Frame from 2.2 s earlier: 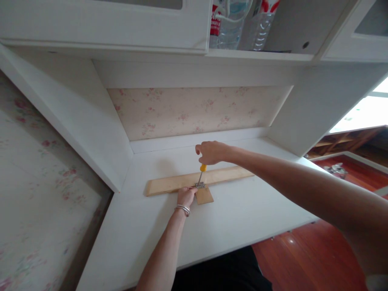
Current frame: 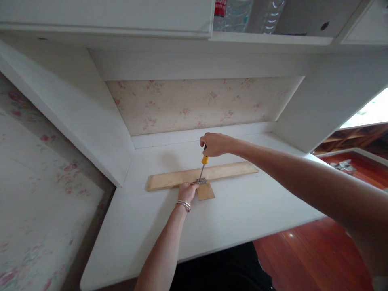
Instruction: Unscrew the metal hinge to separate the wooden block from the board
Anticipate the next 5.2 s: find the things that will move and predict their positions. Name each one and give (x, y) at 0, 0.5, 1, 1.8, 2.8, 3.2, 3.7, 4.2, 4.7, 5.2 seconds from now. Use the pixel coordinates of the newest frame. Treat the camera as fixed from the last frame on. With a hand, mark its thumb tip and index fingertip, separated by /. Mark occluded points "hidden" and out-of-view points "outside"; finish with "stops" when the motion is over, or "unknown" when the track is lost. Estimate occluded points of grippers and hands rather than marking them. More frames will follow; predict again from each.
yellow and black screwdriver: (205, 161) (205, 161) (223, 162) (253, 194) (246, 202) (246, 203) (244, 202) (244, 204) (241, 202) (241, 203)
right hand: (205, 151)/(202, 147) (211, 153)/(204, 151) (233, 160)/(230, 156) (264, 196)/(266, 193) (258, 205)/(259, 201) (258, 204)/(260, 203) (256, 204)/(257, 202) (256, 205)/(257, 203) (253, 205)/(255, 202) (252, 204)/(254, 202)

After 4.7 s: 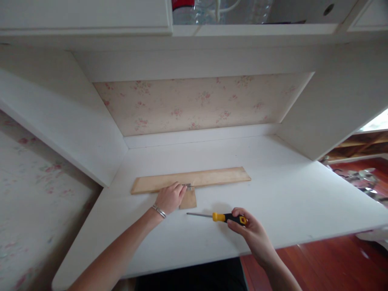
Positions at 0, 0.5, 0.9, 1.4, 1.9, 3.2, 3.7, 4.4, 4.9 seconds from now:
yellow and black screwdriver: (219, 217) (219, 217) (216, 217) (215, 217) (215, 217) (221, 194) (201, 172) (198, 169) (195, 167)
left hand: (185, 188)/(183, 192) (181, 191)/(182, 192) (184, 187)/(180, 192) (181, 185)/(177, 194) (183, 191)/(182, 193) (129, 169)/(129, 169) (166, 197)/(168, 198) (182, 188)/(180, 195) (183, 189)/(182, 194)
right hand: (231, 221)/(234, 218) (230, 220)/(233, 217) (228, 220)/(231, 217) (226, 220)/(230, 216) (226, 220)/(230, 217) (231, 193)/(236, 186) (209, 168)/(216, 160) (203, 165)/(209, 157) (200, 161)/(205, 153)

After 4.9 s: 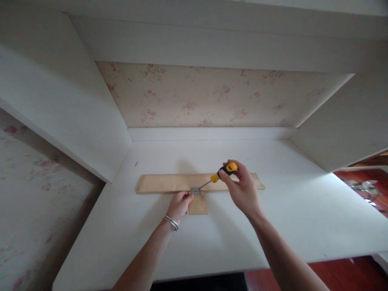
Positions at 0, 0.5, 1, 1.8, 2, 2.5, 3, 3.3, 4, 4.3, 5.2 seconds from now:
yellow and black screwdriver: (216, 177) (209, 171) (203, 175) stops
right hand: (223, 172)/(227, 162) (213, 160)/(214, 152) (199, 160)/(209, 157) (195, 167)/(207, 161) (196, 168)/(201, 160) (195, 169)/(198, 154) (199, 164)/(200, 158) (198, 163)/(201, 157) (202, 168)/(199, 164) (200, 167)/(200, 162) (198, 167)/(203, 162)

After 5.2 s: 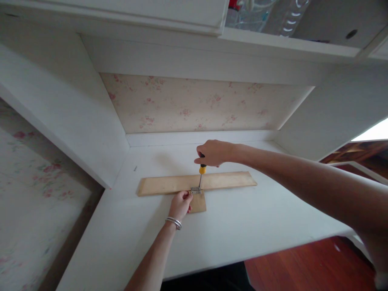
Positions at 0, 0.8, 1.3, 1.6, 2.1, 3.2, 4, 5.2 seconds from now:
yellow and black screwdriver: (202, 170) (202, 168) (202, 168) (202, 168) (204, 172) (204, 165) (202, 161) (201, 162)
left hand: (193, 194)/(193, 197) (192, 192)/(192, 197) (200, 197)/(196, 190) (200, 196)/(197, 189) (198, 196)/(197, 190) (189, 190)/(196, 182) (185, 188)/(197, 184) (184, 188)/(196, 184)
right hand: (200, 164)/(203, 160) (204, 166)/(193, 158) (201, 164)/(198, 156) (199, 161)/(202, 158) (199, 165)/(204, 162) (201, 155)/(202, 154) (197, 149)/(200, 149) (201, 157)/(195, 150)

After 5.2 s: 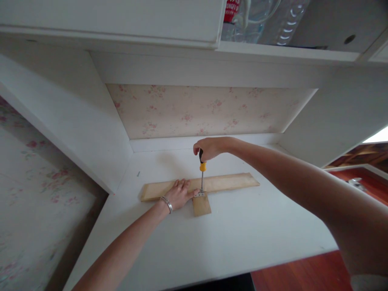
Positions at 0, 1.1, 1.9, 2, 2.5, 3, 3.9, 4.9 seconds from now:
yellow and black screwdriver: (202, 167) (203, 171) (203, 173) (202, 173) (202, 173) (207, 170) (243, 193) (234, 200)
left hand: (186, 194)/(198, 190) (186, 195)/(198, 192) (187, 196)/(199, 192) (187, 196)/(199, 193) (187, 196)/(198, 193) (190, 198)/(199, 192) (206, 193)/(204, 195) (153, 173)/(151, 174)
right hand: (202, 162)/(196, 156) (198, 165)/(196, 159) (203, 168)/(196, 162) (202, 168)/(199, 162) (204, 170)/(198, 164) (214, 163)/(205, 160) (256, 195)/(255, 191) (246, 204)/(246, 201)

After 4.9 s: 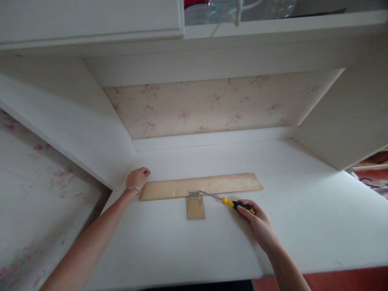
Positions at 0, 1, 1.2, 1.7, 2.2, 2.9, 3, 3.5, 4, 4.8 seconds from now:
yellow and black screwdriver: (229, 202) (232, 199) (233, 196) (229, 200) (228, 194) (209, 181) (206, 181) (205, 183) (198, 183) (193, 181)
left hand: (149, 172)/(149, 173) (167, 195)/(167, 195) (185, 208)/(184, 204) (192, 204)/(190, 207) (195, 196)/(193, 203) (193, 197)/(188, 203) (192, 197)/(188, 203) (193, 198)/(189, 203) stops
right hand: (240, 207)/(242, 204) (245, 202)/(246, 196) (250, 192)/(248, 189) (243, 198)/(243, 193) (244, 189)/(241, 186) (214, 169)/(219, 166) (211, 169)/(215, 165) (207, 169)/(212, 168) (193, 167)/(202, 168) (192, 176)/(191, 170)

